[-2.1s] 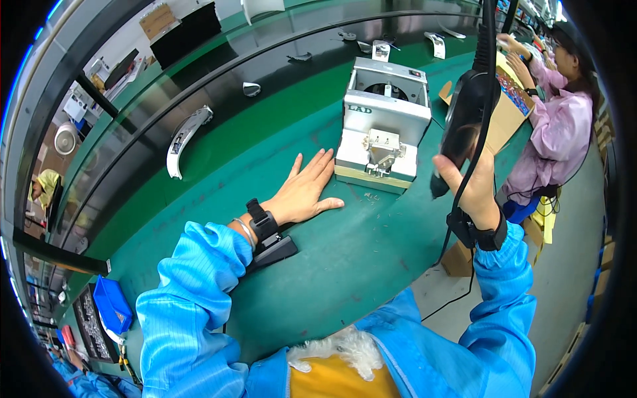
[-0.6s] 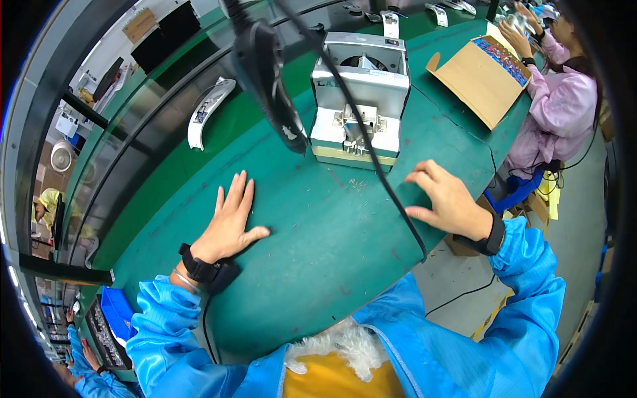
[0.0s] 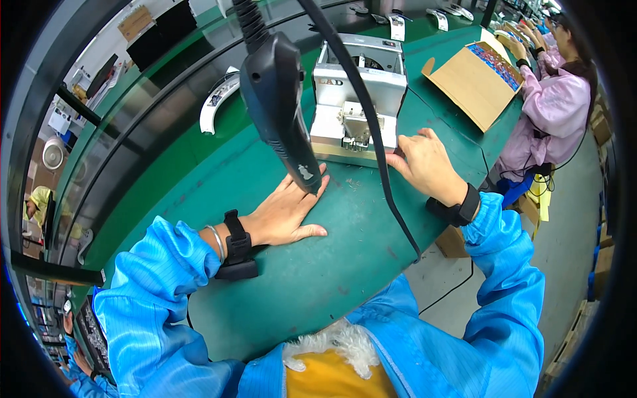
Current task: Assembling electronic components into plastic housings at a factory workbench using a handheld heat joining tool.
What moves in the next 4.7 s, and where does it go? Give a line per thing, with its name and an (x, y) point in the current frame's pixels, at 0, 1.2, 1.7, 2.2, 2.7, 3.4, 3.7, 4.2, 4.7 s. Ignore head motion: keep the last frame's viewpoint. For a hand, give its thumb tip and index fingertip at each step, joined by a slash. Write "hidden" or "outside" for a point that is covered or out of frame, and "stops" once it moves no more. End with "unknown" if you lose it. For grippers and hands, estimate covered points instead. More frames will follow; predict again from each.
bunch of tiny screws: (349, 183) (349, 183) (349, 183) (349, 183) (357, 283) (359, 292) (356, 300) (352, 311) hidden
left hand: (325, 235)/(325, 179) (362, 226)/(380, 172) (318, 377)/(346, 341) (370, 278)/(399, 273) (366, 279)/(395, 270) (353, 279)/(387, 270) (351, 283)/(382, 272) (344, 282)/(382, 274) (336, 284)/(374, 275)
right hand: (384, 159)/(403, 153) (382, 224)/(381, 175) (362, 237)/(365, 182) (350, 244)/(344, 193) (391, 349)/(354, 316) (381, 312)/(344, 263) (399, 339)/(357, 311) (341, 302)/(304, 258) (349, 325)/(301, 288)

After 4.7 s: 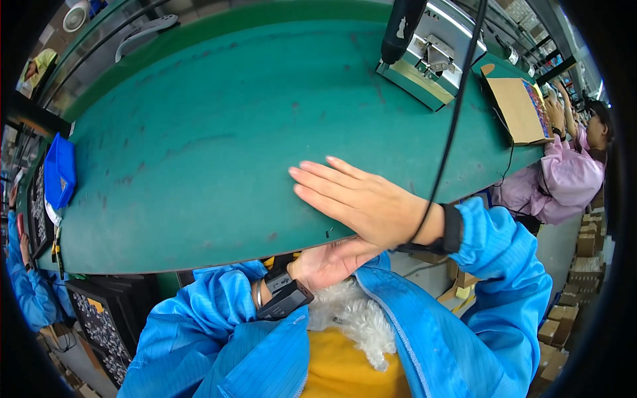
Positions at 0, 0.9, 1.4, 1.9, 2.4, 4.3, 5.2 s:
black electric screwdriver: (403, 25) (390, 24) (430, 113) (395, 117) (357, 56) (457, 74) (424, 19)
white curved housing with circuit board: hidden hidden hidden hidden hidden (258, 74) (289, 130)
left hand: (333, 209)/(375, 217) (297, 165)/(280, 214) outside (477, 1)/outside outside (207, 108)/(209, 79) (64, 198)/(56, 201)
right hand: (339, 258)/(306, 188) (383, 64)/(387, 53) (461, 170)/(463, 142) (464, 156)/(455, 105) (480, 97)/(486, 79) (434, 84)/(408, 44) (458, 180)/(475, 133)

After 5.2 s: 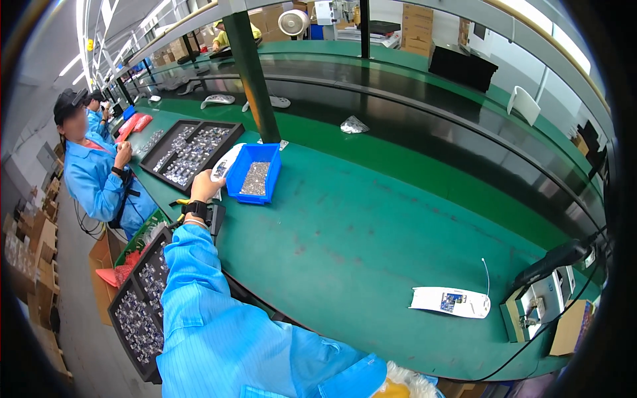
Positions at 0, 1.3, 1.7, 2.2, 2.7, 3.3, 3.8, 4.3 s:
black electric screwdriver: (549, 264) (549, 264) (545, 259) (534, 308) (533, 338) hidden (577, 312) (573, 304)
white curved housing with circuit board: (451, 301) (451, 301) (451, 301) (451, 301) (456, 303) (462, 332) (463, 332) (472, 335)
white curved housing with circuit board: (227, 162) (452, 257) stops
left hand: (226, 182)/(214, 173) (504, 268)/(530, 177) unknown

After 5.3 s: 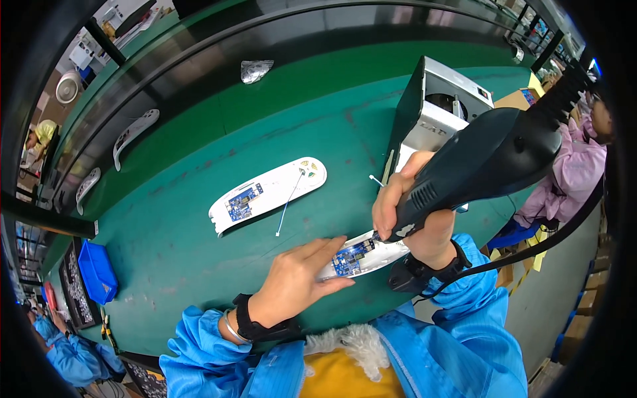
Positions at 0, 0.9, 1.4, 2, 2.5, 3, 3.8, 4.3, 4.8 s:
black electric screwdriver: (468, 169) (547, 135) (530, 129) (418, 201) (424, 257) (398, 298) (328, 285) (340, 279) (322, 316)
white curved housing with circuit board: (366, 255) (372, 251) (371, 251) (351, 261) (351, 263) (344, 266) (332, 268) (330, 269) (320, 270)
left hand: (348, 283)/(342, 240) (342, 287)/(337, 242) (345, 286)/(338, 239) (350, 284)/(338, 242) (345, 281)/(341, 275) (348, 285)/(344, 261) (328, 286)/(326, 250) (328, 287)/(325, 250) (320, 286)/(319, 253)
right hand: (452, 226)/(398, 166) (549, 169)/(496, 109) (530, 151)/(474, 114) (510, 213)/(402, 149) (521, 260)/(419, 164) (499, 291)/(404, 173) (426, 300)/(349, 200) (408, 306)/(346, 213) (416, 300)/(362, 209)

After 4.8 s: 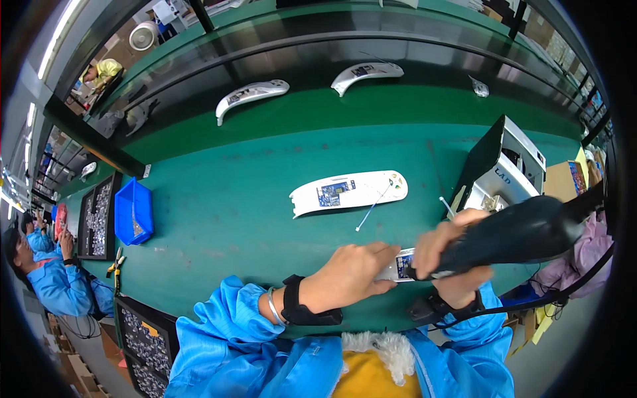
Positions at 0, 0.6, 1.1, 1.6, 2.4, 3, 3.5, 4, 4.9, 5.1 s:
black electric screwdriver: (503, 239) (566, 244) (568, 246) (573, 249) (575, 203) (571, 209) (573, 214) (532, 228) (514, 220) (511, 216)
white curved housing with circuit board: (403, 266) (201, 98) (306, 83) stops
white curved housing with circuit board: (251, 94) (251, 94) (300, 80) (323, 152) stops
white curved housing with circuit board: (366, 74) (366, 74) (366, 74) (366, 74) (455, 78) (466, 86) (426, 234) (417, 273) (413, 273) (411, 272)
left hand: (387, 284)/(397, 254) (194, 120)/(185, 115) (274, 110)/(270, 88) (335, 115)/(334, 80) (439, 106)/(425, 79) (445, 104)/(436, 83) (331, 270)/(338, 227) (388, 294)/(393, 251) stops
right hand: (500, 280)/(468, 215) (578, 264)/(561, 218) (580, 267)/(563, 217) (580, 275)/(567, 221) (570, 222)/(547, 179) (558, 229)/(539, 186) (586, 238)/(552, 182) (557, 252)/(521, 186) (525, 253)/(478, 187) (511, 256)/(468, 193)

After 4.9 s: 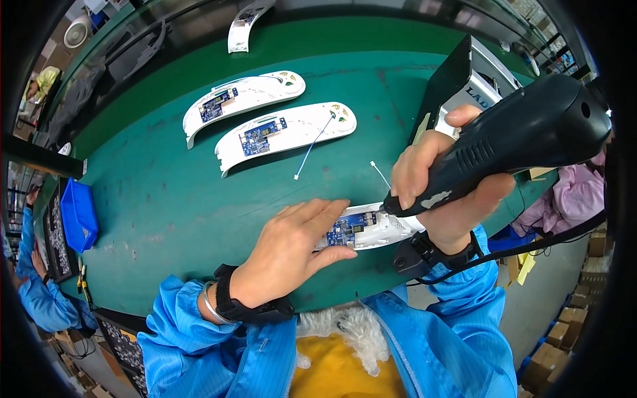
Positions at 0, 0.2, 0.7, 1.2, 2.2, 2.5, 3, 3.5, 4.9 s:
black electric screwdriver: (503, 144) (500, 138) (558, 196) (559, 194) (552, 173) (564, 180) (568, 155) (556, 108) (499, 207)
white curved housing with circuit board: (368, 228) (366, 226) (374, 226) (374, 223) (376, 222) (376, 222) (382, 221) (380, 219) (358, 229)
right hand: (528, 191)/(441, 103) (511, 197)/(428, 112) (575, 247)/(551, 132) (564, 254)/(559, 140) (556, 212)/(533, 122) (584, 219)/(565, 132) (580, 189)/(548, 107) (564, 128)/(518, 81) (450, 277)/(400, 186)

